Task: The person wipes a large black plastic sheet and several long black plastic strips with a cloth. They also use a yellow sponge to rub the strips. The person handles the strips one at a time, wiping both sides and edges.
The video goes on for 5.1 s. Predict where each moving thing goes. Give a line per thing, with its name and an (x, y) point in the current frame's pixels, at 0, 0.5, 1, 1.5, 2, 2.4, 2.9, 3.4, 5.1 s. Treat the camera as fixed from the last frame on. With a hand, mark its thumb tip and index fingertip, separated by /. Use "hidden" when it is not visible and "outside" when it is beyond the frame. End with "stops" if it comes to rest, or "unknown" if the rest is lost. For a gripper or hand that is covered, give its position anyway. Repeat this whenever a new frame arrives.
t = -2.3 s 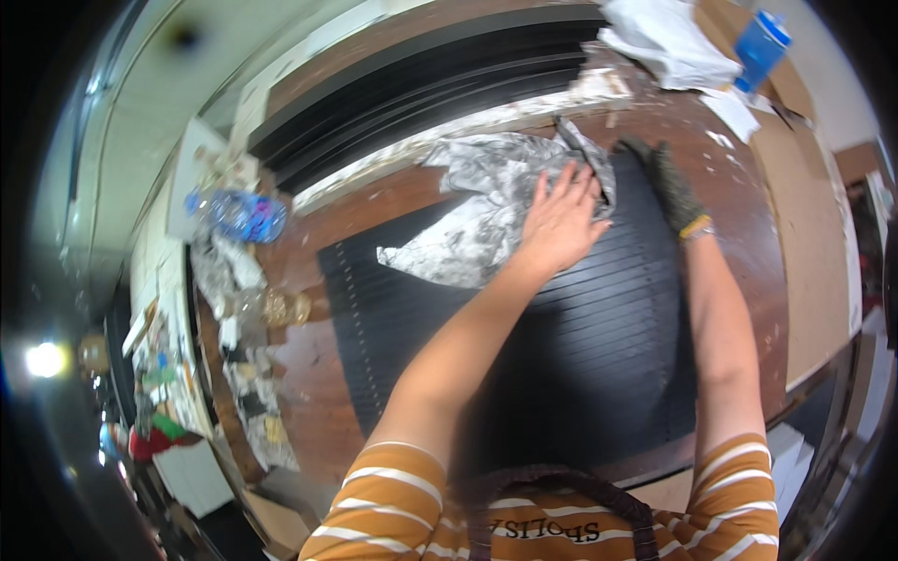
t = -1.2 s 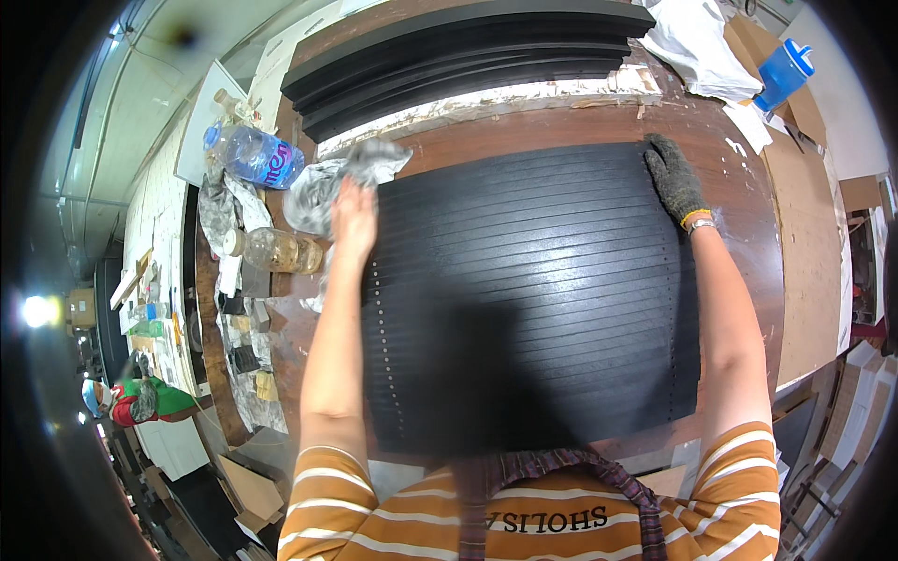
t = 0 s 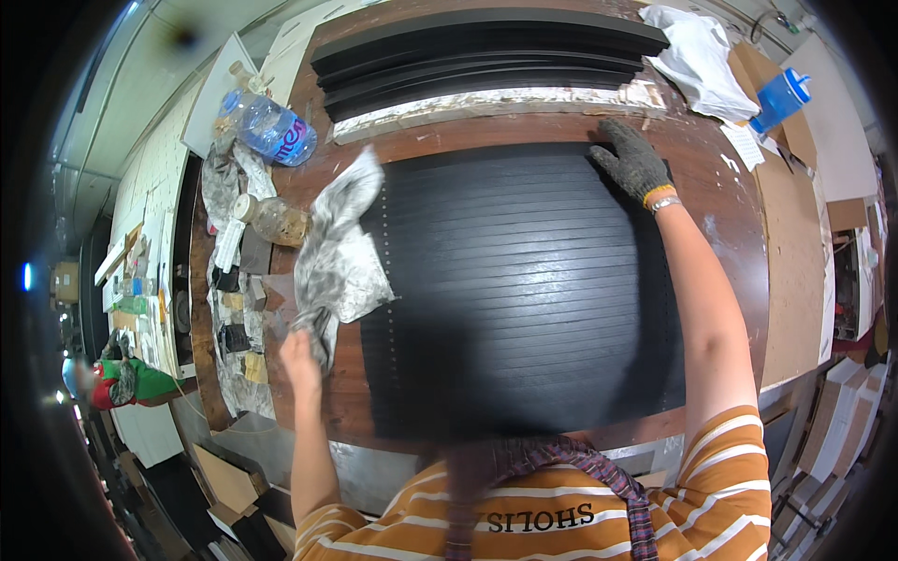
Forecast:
stained white cloth: (340, 255) (319, 288) (321, 267) (320, 316) (346, 315) (336, 308) (327, 367) (327, 377) (314, 354)
clear bottle of yellowish liquid: (274, 220) (274, 220) (274, 220) (274, 220) (274, 220) (274, 220) (274, 220) (274, 220) (300, 304)
left hand: (298, 327)/(308, 328) (271, 319)/(289, 311) (328, 296)/(333, 297) (297, 362)/(307, 361) (403, 346)/(396, 320) (386, 337)/(378, 311) (296, 398)/(306, 381) (297, 370)/(300, 349) (285, 340)/(288, 311)
right hand: (596, 151)/(607, 124) (560, 143)/(576, 139) (569, 167)/(581, 142) (563, 144)/(580, 144) (556, 156)/(571, 132) (546, 166)/(568, 132) (545, 159)/(565, 129) (381, 261)/(375, 211) (315, 303)/(299, 275)

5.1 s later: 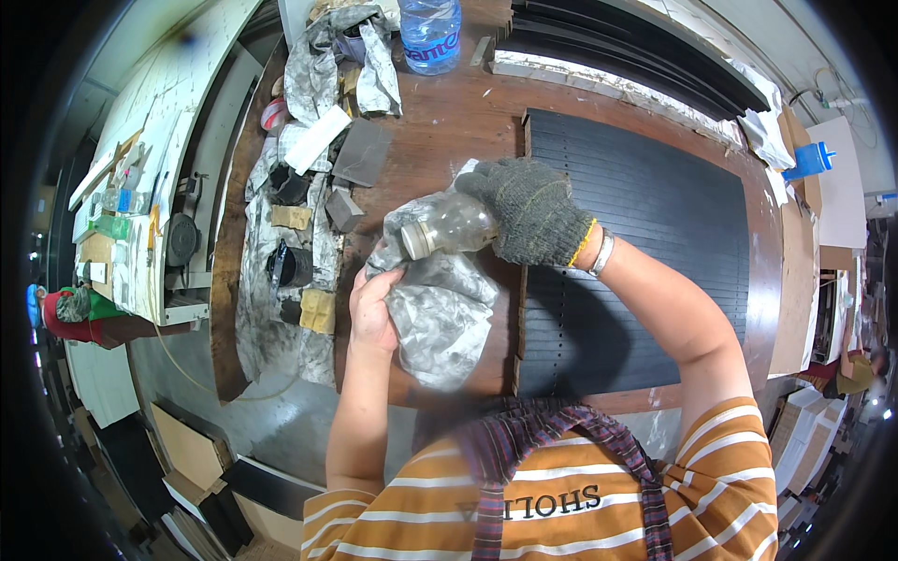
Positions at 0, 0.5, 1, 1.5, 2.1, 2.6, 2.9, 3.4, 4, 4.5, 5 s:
stained white cloth: (438, 295) (432, 287) (420, 277) (479, 260) (429, 232) (530, 283) (415, 301) (449, 286) (523, 336) (442, 367) (455, 339)
clear bottle of yellowish liquid: (460, 224) (510, 197) (459, 102) (481, 117) stops
left hand: (395, 273)/(404, 236) (390, 282)/(396, 245) (373, 290)/(379, 246) (545, 289)/(565, 254) (488, 260)/(483, 222) (556, 340)/(575, 305) (474, 336)/(457, 306) (479, 334)/(469, 302) (572, 365)/(572, 331) (502, 370)/(479, 344) (488, 376)/(479, 349)
right hand: (483, 227)/(469, 188) (509, 210)/(492, 182) (453, 144)/(461, 89) (627, 174)/(644, 147) (726, 270)/(742, 261) (726, 268)/(742, 259) (726, 266)/(742, 258) (723, 265)/(739, 257) (721, 266)/(737, 256) (732, 312)/(739, 297) (726, 325)/(734, 311)

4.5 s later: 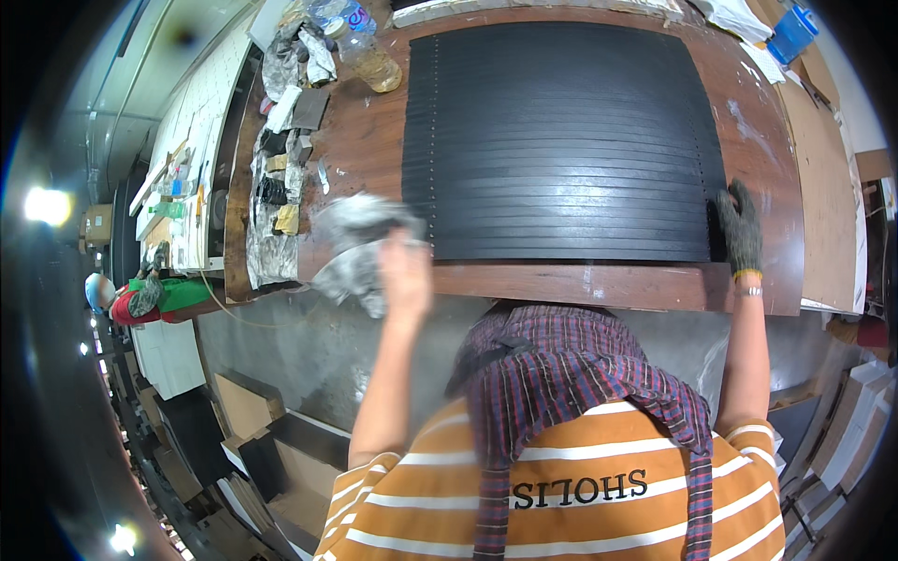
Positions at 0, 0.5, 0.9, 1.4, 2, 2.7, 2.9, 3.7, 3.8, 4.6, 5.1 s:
stained white cloth: (359, 245) (371, 223) (368, 225) (404, 218) (460, 192) (544, 180) (622, 183) (388, 213) (389, 211) (375, 195) (370, 203)
left hand: (416, 251)/(399, 230) (406, 259)/(395, 233) (430, 255)/(421, 242) (450, 250)/(450, 234) (538, 259)/(548, 235) (591, 268)/(624, 246) (652, 271)/(685, 255) (444, 264)/(437, 234) (441, 265)/(435, 235) (417, 244)/(408, 213) (385, 261)/(360, 233)
right hand: (719, 195)/(734, 182) (723, 218)/(735, 204) (727, 215)/(736, 205) (726, 213)/(735, 205) (723, 213)/(733, 205) (717, 212)/(728, 204) (716, 210)/(727, 201) (716, 217)/(728, 204) (715, 217)/(726, 204) (634, 262)/(642, 237) (618, 259)/(622, 251)

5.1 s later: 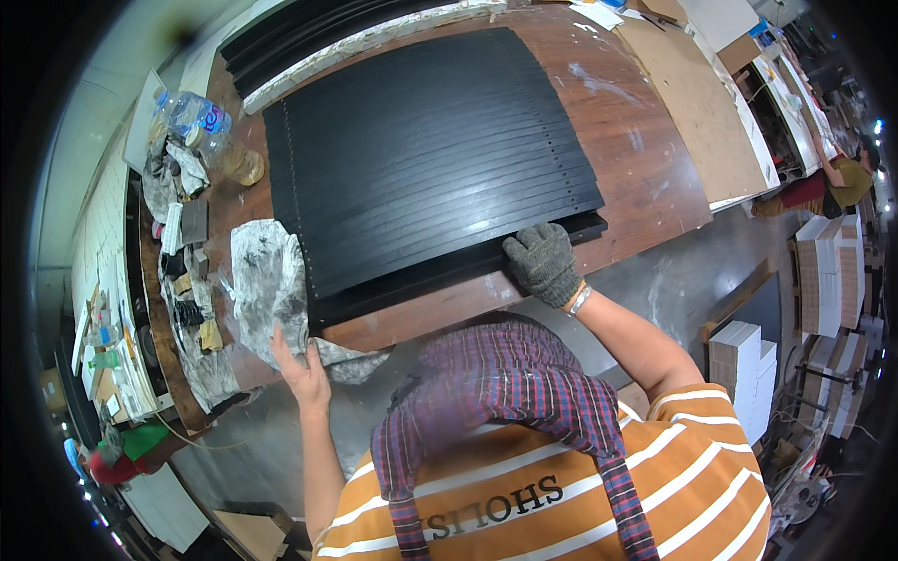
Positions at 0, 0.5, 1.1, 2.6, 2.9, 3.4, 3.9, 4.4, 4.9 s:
stained white cloth: (274, 295) (391, 277) (439, 242) (331, 314) (466, 137) (323, 230) (343, 239) stops
long black plastic strip: (460, 269) (504, 315) (308, 217) (577, 163) (574, 115) (616, 116) (302, 320) (330, 295) (351, 295)
yellow sponge: (209, 335) (209, 335) (209, 335) (209, 335) (209, 335) (209, 335) (209, 335) (214, 328) (192, 299)
left hand: (307, 343)/(276, 326) (438, 343)/(451, 316) (426, 303)/(449, 292) (330, 311)/(324, 284) (514, 243)/(507, 173) (340, 247)/(296, 225) (235, 312)/(259, 316) (225, 336)/(208, 328) (197, 321)/(189, 294)
right hand: (512, 254)/(512, 246) (505, 337)/(518, 303) (519, 333)/(533, 291) (705, 75)/(672, 75) (628, 51)/(589, 63) outside/(611, 6) (365, 357)/(371, 326) (390, 342)/(400, 314) (414, 346)/(420, 313)

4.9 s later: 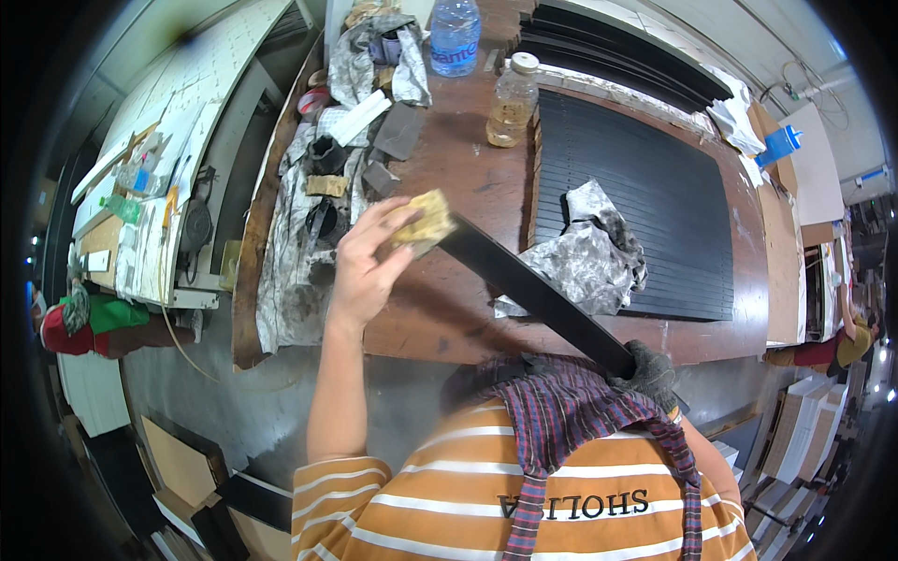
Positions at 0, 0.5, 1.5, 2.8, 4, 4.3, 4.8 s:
stained white cloth: (586, 261) (586, 261) (586, 261) (586, 261) (581, 254) (589, 216) (629, 308)
long black plastic strip: (554, 309) (562, 293) (583, 262) (574, 277) (660, 293) (704, 266) (766, 263)
yellow sponge: (424, 222) (392, 195) (481, 187) (414, 132) (353, 271) stops
left hand: (405, 250)/(415, 212) (391, 225)/(400, 186) (462, 208)/(487, 196) (408, 166)/(425, 125) (558, 264)/(561, 219) (593, 198)/(606, 184) (603, 307)/(635, 305)
right hand: (609, 375)/(622, 350) (605, 369)/(622, 345) (619, 338)/(637, 302) (606, 362)/(615, 348) (683, 341)/(659, 347) (733, 291)/(683, 302) (803, 245)/(776, 230)

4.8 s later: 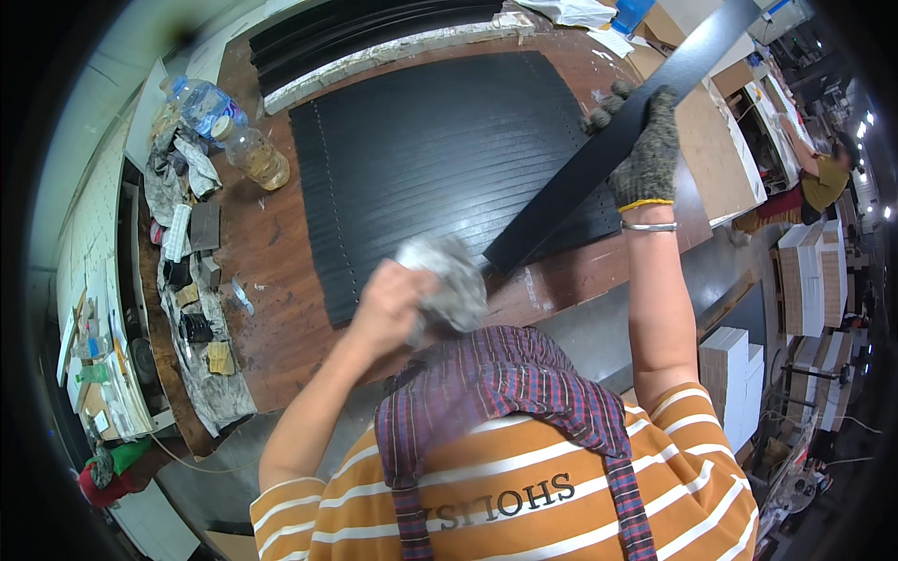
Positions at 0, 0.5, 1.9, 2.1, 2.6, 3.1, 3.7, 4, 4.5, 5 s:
stained white cloth: (443, 283) (409, 275) (373, 201) (373, 201) (373, 201) (373, 201) (373, 201) (373, 201) (375, 190) (384, 119)
long black plastic strip: (617, 140) (611, 153) (555, 187) (554, 188) (548, 183) (555, 178) (557, 175) (566, 138) (529, 90) (532, 106)
left hand: (410, 297)/(442, 280) (389, 293)/(401, 268) (456, 278)/(476, 257) (467, 273)/(479, 260) (438, 274)/(455, 261) (435, 278)/(430, 239) (437, 293)/(435, 268) (458, 304)/(454, 285) (404, 252)/(396, 215) (360, 138)/(358, 121)
right hand: (665, 88)/(612, 89) (672, 107)/(622, 99) (632, 114)/(582, 108) (624, 117)/(575, 112) (607, 126)/(562, 122) (619, 132)/(582, 124) (599, 131)/(560, 132) (521, 146)/(530, 146) (526, 185)/(541, 170) (578, 199)/(598, 171)

